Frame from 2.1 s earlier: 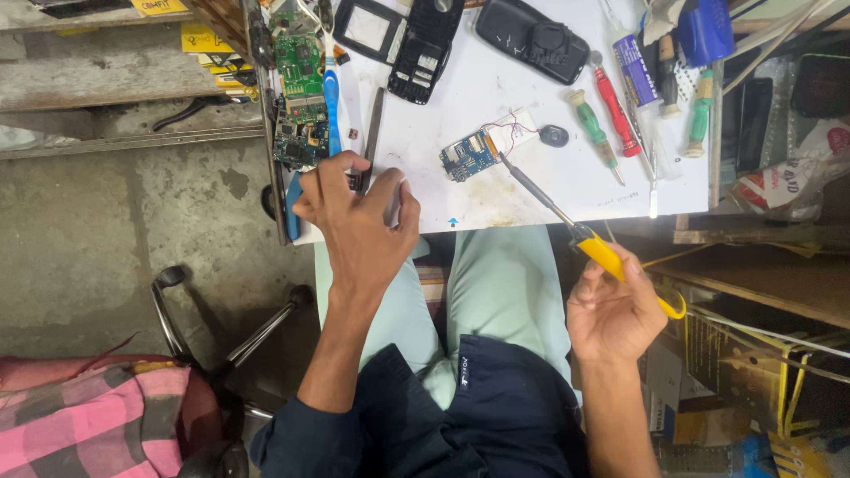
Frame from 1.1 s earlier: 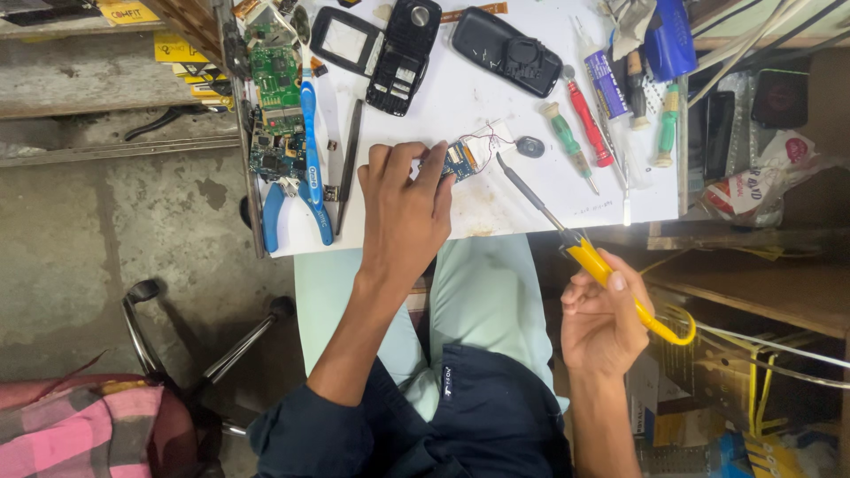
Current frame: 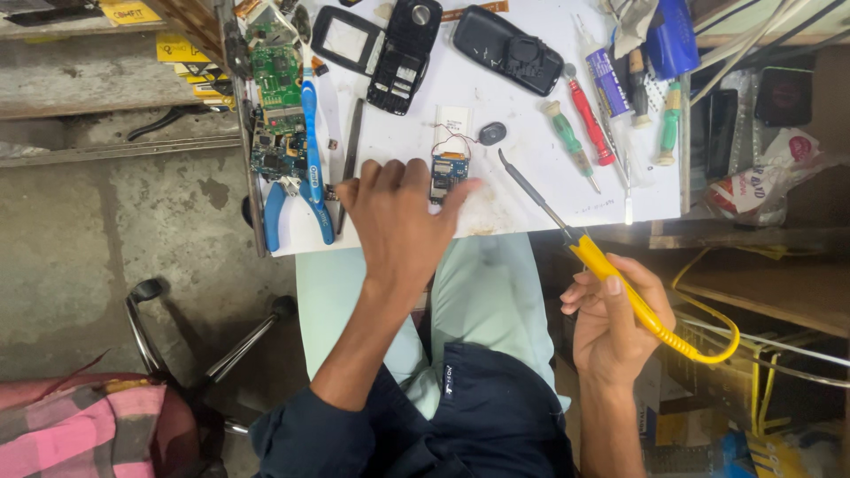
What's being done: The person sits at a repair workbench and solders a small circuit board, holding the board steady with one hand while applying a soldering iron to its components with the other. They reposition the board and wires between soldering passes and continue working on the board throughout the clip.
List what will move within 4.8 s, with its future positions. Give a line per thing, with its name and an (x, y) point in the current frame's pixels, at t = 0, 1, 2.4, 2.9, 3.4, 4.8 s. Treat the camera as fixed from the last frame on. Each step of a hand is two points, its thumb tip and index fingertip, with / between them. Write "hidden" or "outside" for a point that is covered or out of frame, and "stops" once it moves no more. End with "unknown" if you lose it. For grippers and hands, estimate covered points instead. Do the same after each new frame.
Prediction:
yellow soldering iron: (592, 258) (616, 260) (589, 258) (577, 261) (577, 263) (561, 255)
small blue circuit board with wired speaker: (449, 177) (492, 184) stops
left hand: (468, 185)/(423, 193) (458, 173)/(482, 142) (459, 165)/(461, 162) (443, 174)/(461, 159) (459, 167)/(460, 159) (450, 171)/(458, 156)
right hand: (612, 280)/(614, 257) (640, 283)/(637, 261) (613, 282)/(610, 258) (594, 286)/(594, 258) (586, 287)/(595, 265) (568, 278)/(577, 253)

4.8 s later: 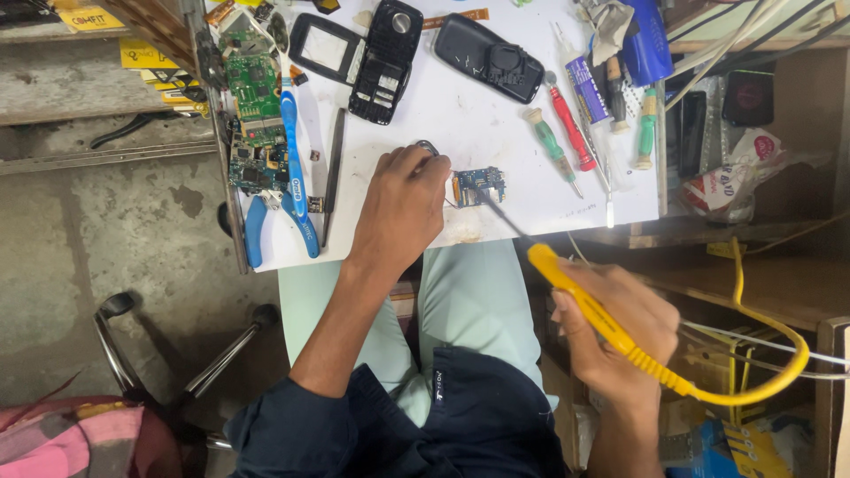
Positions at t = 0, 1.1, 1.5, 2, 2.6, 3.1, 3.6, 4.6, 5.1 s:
yellow soldering iron: (550, 264) (582, 222) (666, 209) (689, 208) (679, 227) (671, 235) stops
thin metal tweezers: hidden hidden hidden outside (440, 174) (434, 200) (432, 198) stops
left hand: (436, 181)/(444, 165) (440, 163)/(431, 150) outside outside (434, 194)/(432, 186) (428, 218)/(427, 203) stops
right hand: (558, 287)/(566, 262) (612, 259)/(602, 219) (691, 257)/(685, 221) (711, 254)/(707, 221) (701, 276)/(697, 248) (696, 285)/(690, 257) (693, 283)/(685, 255) stops

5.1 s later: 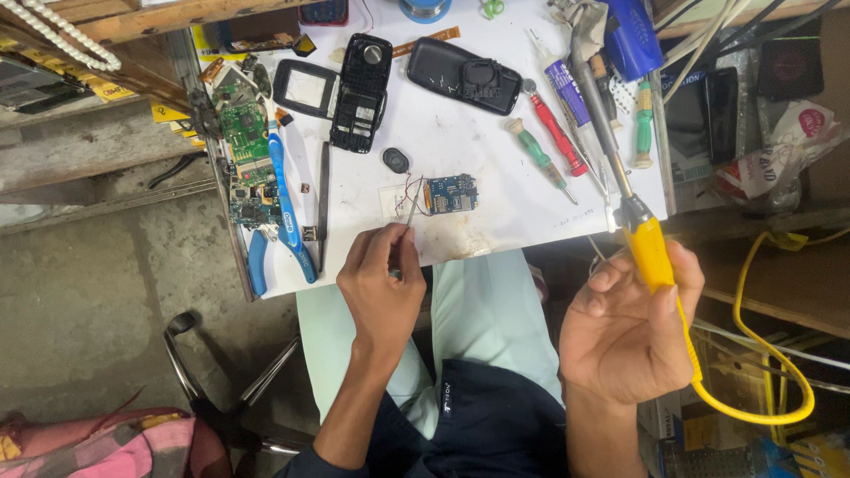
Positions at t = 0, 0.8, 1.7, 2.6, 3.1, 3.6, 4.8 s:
thin metal tweezers: (410, 216) (414, 221) (391, 186) (391, 183) (389, 182) (389, 183) (396, 186)
left hand: (408, 236)/(403, 228) (412, 238)/(409, 227) (366, 200)/(377, 179) (364, 202)/(377, 181) (363, 202)/(376, 182) (367, 206)/(377, 182) (367, 215)/(383, 185)

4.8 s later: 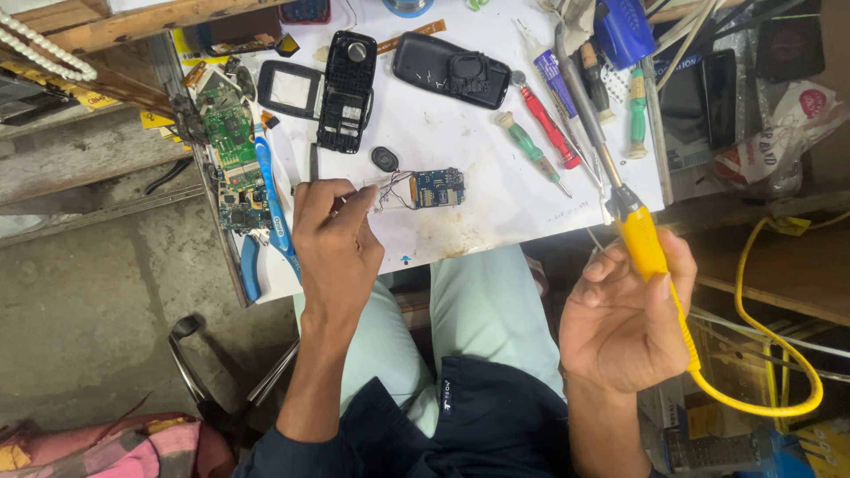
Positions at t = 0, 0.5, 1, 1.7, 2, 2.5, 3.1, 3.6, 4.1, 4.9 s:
yellow soldering iron: (639, 236) (638, 237) (637, 238) (637, 238) (636, 237) (638, 237) (640, 237) (642, 239) (639, 245) (569, 258)
thin metal tweezers: (385, 186) (386, 188) (386, 189) (391, 188) (388, 189) (386, 190) (385, 189) outside hidden hidden
left hand: (357, 216)/(372, 186) (360, 221)/(374, 188) (359, 219)/(374, 188) (363, 217)/(376, 189) (363, 216)/(376, 188) (363, 212)/(370, 190) (366, 205)/(368, 189) (237, 20)/outside (331, 118)/(326, 101) (409, 198)/(405, 176)
right hand: (670, 282)/(662, 251) (667, 281)/(659, 250) (668, 282)/(660, 250) (668, 282)/(658, 250) (668, 282)/(658, 250) (668, 282)/(658, 250) (671, 283)/(661, 251) (671, 282)/(660, 251) (672, 291)/(662, 256) (597, 289)/(589, 251)

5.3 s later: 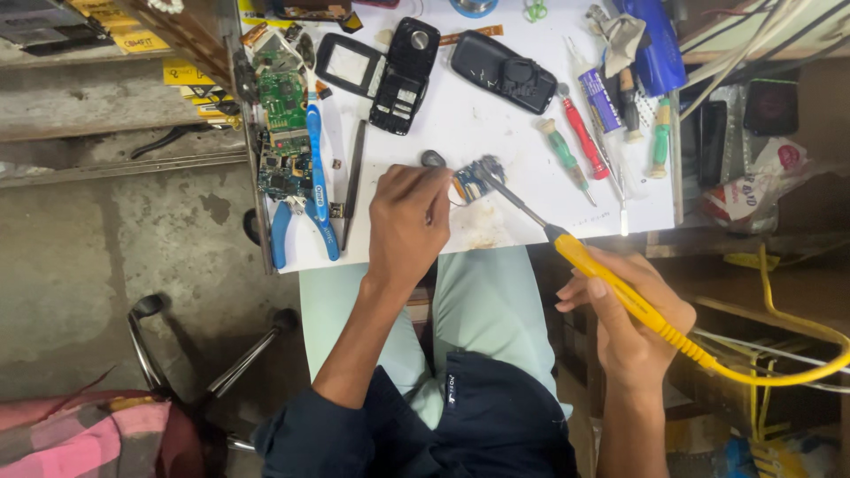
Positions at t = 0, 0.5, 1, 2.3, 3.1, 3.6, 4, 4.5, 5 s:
yellow soldering iron: (576, 254) (564, 259) (559, 254) (540, 253) (549, 252) (568, 211) (521, 173) stops
left hand: (444, 185)/(447, 173) (450, 189)/(452, 179) (449, 190)/(450, 180) (445, 188)/(446, 180) (427, 199)/(437, 182) (438, 196)/(436, 185) (443, 191)/(435, 184) (429, 186)/(436, 179) (455, 177)/(445, 179)
right hand: (595, 278)/(592, 248) (590, 284)/(581, 255) (585, 279)/(576, 252) (570, 284)/(558, 248) (583, 289)/(569, 251) (594, 241)/(581, 213) (533, 205)/(528, 187) stops

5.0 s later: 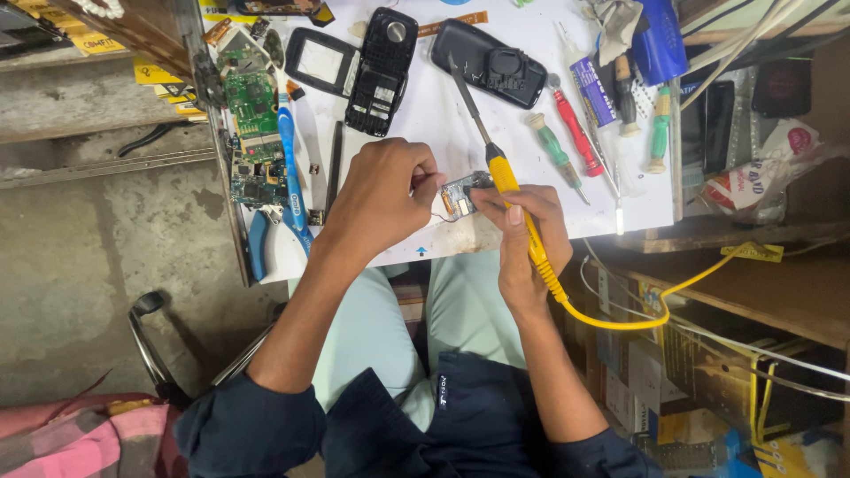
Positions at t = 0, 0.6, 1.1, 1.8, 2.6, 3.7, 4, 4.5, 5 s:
yellow soldering iron: (505, 179) (502, 181) (502, 181) (563, 236) (534, 283) (541, 244) (513, 202) (509, 196) (511, 203)
left hand: (438, 181)/(428, 183) (408, 184)/(433, 172) (434, 201)/(429, 177) (434, 207)/(428, 175) (433, 209)/(426, 174) (432, 207)/(429, 178) (424, 192)/(428, 161) (431, 189)/(433, 191) (435, 191)/(433, 191)
right hand: (514, 210)/(508, 195) (511, 212)/(507, 196) (514, 213)/(510, 195) (580, 272)/(580, 231) (553, 303)/(548, 273) (560, 275)/(558, 238) (529, 240)/(521, 208) (520, 236)/(513, 210) (516, 243)/(514, 217)

